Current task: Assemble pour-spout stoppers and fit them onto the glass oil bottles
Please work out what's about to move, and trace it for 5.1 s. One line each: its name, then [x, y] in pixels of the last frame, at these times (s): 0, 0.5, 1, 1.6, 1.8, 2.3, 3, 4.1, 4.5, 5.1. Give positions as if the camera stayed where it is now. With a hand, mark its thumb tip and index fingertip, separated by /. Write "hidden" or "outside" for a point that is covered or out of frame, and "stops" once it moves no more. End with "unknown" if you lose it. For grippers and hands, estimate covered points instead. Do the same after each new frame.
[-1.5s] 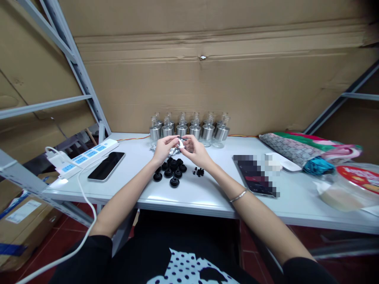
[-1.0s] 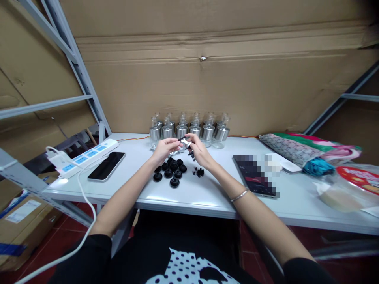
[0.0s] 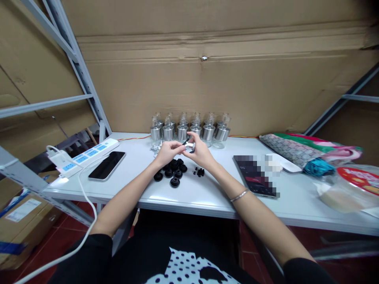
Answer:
silver and black pour-spout assembly: [189, 145] [190, 147] [190, 146] [191, 146] [191, 147] [192, 149] [191, 146] [203, 139] [204, 133] [208, 139]
glass oil bottle with steel sleeve: [156, 134] [156, 134] [156, 134] [156, 134] [156, 134] [156, 134] [156, 134] [181, 141] [195, 170] [195, 173]
left hand: [186, 147]/[184, 152] [185, 148]/[182, 157] [184, 146]/[182, 156] [185, 146]/[184, 156] [185, 146]/[184, 156] [186, 147]/[183, 158] [182, 142]/[183, 149] [188, 146]/[181, 137] [202, 181]/[205, 170] [197, 186]/[207, 175]
right hand: [183, 151]/[186, 134] [183, 151]/[185, 134] [184, 148]/[188, 132] [184, 148]/[188, 140] [184, 148]/[190, 145] [184, 151]/[192, 146] [185, 150]/[190, 142] [195, 136]/[199, 138] [202, 130]/[204, 128] [220, 110]/[208, 137]

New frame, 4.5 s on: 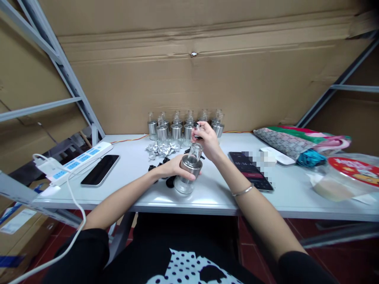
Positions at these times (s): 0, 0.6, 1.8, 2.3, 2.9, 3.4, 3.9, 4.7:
silver and black pour-spout assembly: [198, 131] [200, 137] [191, 151] [193, 147] [122, 106] [130, 116] [146, 114] [146, 114]
glass oil bottle with steel sleeve: [189, 170] [189, 173] [188, 175] [188, 175] [137, 130] [135, 135] [150, 134] [150, 134]
left hand: [196, 181]/[200, 169] [192, 186]/[201, 174] [192, 186]/[202, 174] [194, 186]/[201, 177] [145, 123]/[137, 124] [137, 136]/[130, 129] [146, 142]/[145, 137] [158, 149]/[161, 149]
right hand: [194, 129]/[197, 126] [209, 108]/[199, 136] [187, 141]/[197, 151] [186, 136]/[188, 146] [219, 108]/[207, 120] [217, 110]/[205, 120] [212, 113]/[203, 123] [186, 140]/[186, 143]

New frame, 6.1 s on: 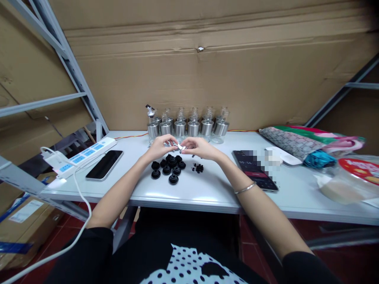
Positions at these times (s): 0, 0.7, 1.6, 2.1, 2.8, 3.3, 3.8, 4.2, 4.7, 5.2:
left hand: [179, 148]/[177, 145] [185, 156]/[178, 151] [183, 155]/[173, 152] [183, 155]/[173, 152] [186, 156]/[176, 153] [187, 157]/[177, 154] [187, 158]/[179, 154] [186, 158]/[179, 153] [185, 156]/[179, 153] [185, 155]/[179, 153]
right hand: [181, 153]/[181, 148] [179, 151]/[188, 148] [192, 169]/[190, 169] [185, 146]/[190, 148] [188, 133]/[189, 136] [184, 139]/[188, 140] [184, 136]/[191, 140] [184, 136]/[191, 142] [185, 138]/[191, 142] [186, 139]/[188, 140]

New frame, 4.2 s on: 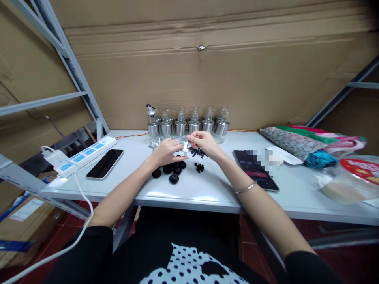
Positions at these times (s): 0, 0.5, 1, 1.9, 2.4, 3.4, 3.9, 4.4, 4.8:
silver pour spout: [185, 147] [185, 146] [185, 146] [184, 143] [184, 144] [197, 140] [190, 143] [193, 139] [195, 138]
round black stopper: hidden hidden hidden hidden hidden hidden [177, 152] [181, 146] [185, 143]
left hand: [187, 158]/[179, 153] [185, 156]/[179, 153] [185, 155]/[180, 153] [184, 151]/[180, 148] [184, 152]/[180, 150] [181, 152]/[173, 155] [184, 147]/[175, 149] [184, 148]/[184, 143] [182, 146]/[181, 146]
right hand: [185, 136]/[191, 141] [186, 137]/[191, 141] [186, 139]/[188, 140] [187, 130]/[179, 141] [186, 131]/[181, 140] [197, 126]/[194, 133] [188, 128]/[185, 139] [195, 123]/[190, 135] [197, 121]/[191, 133]

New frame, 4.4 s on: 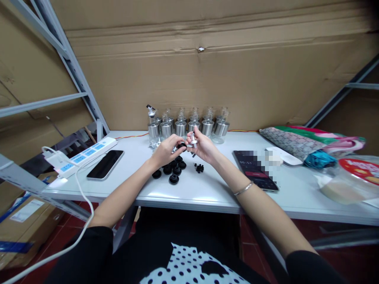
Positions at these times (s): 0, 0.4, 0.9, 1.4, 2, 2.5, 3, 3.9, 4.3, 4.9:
silver pour spout: [193, 140] [195, 138] [196, 135] [185, 180] [185, 180] [185, 180] [185, 180] [183, 161] [189, 139] [196, 135]
round black stopper: [181, 146] [185, 144] [185, 143] [186, 144] [184, 144] [182, 143] [183, 142] [179, 139] [180, 140] [184, 145]
left hand: [184, 148]/[184, 144] [182, 146]/[181, 146] [182, 146]/[180, 149] [184, 149]/[181, 150] [180, 148]/[178, 151] [178, 147]/[177, 149] [178, 145]/[178, 146] [175, 143]/[174, 144] [177, 145]/[176, 145] [180, 149]/[180, 149]
right hand: [195, 123]/[190, 135] [197, 121]/[191, 134] [199, 121]/[193, 132] [197, 124]/[197, 134] [182, 150]/[190, 154] [183, 145]/[186, 145] [185, 141]/[191, 144] [182, 165]/[189, 164] [187, 139]/[192, 140] [193, 130]/[197, 135]

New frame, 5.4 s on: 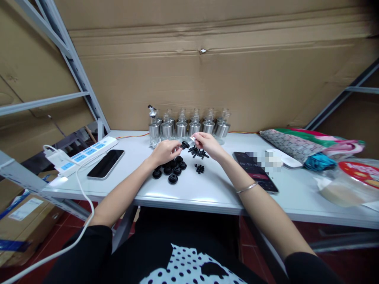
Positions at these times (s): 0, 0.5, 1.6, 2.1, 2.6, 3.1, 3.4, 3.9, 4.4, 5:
silver pour spout: [192, 140] [190, 143] [188, 146] [187, 146] [187, 143] [191, 153] [184, 156] [184, 152] [186, 147] [189, 145]
left hand: [180, 149]/[181, 149] [181, 151]/[182, 151] [178, 152]/[187, 144] [177, 153]/[184, 146] [177, 147]/[183, 140] [181, 145]/[183, 144] [180, 146]/[185, 147] [175, 144]/[179, 144] [175, 141]/[177, 140] [178, 143]/[178, 146]
right hand: [191, 133]/[192, 139] [189, 136]/[192, 142] [186, 140]/[191, 146] [184, 141]/[190, 148] [185, 138]/[188, 143] [183, 142]/[188, 144] [180, 143]/[183, 148] [180, 142]/[180, 145] [180, 152]/[179, 142] [184, 150]/[181, 141]

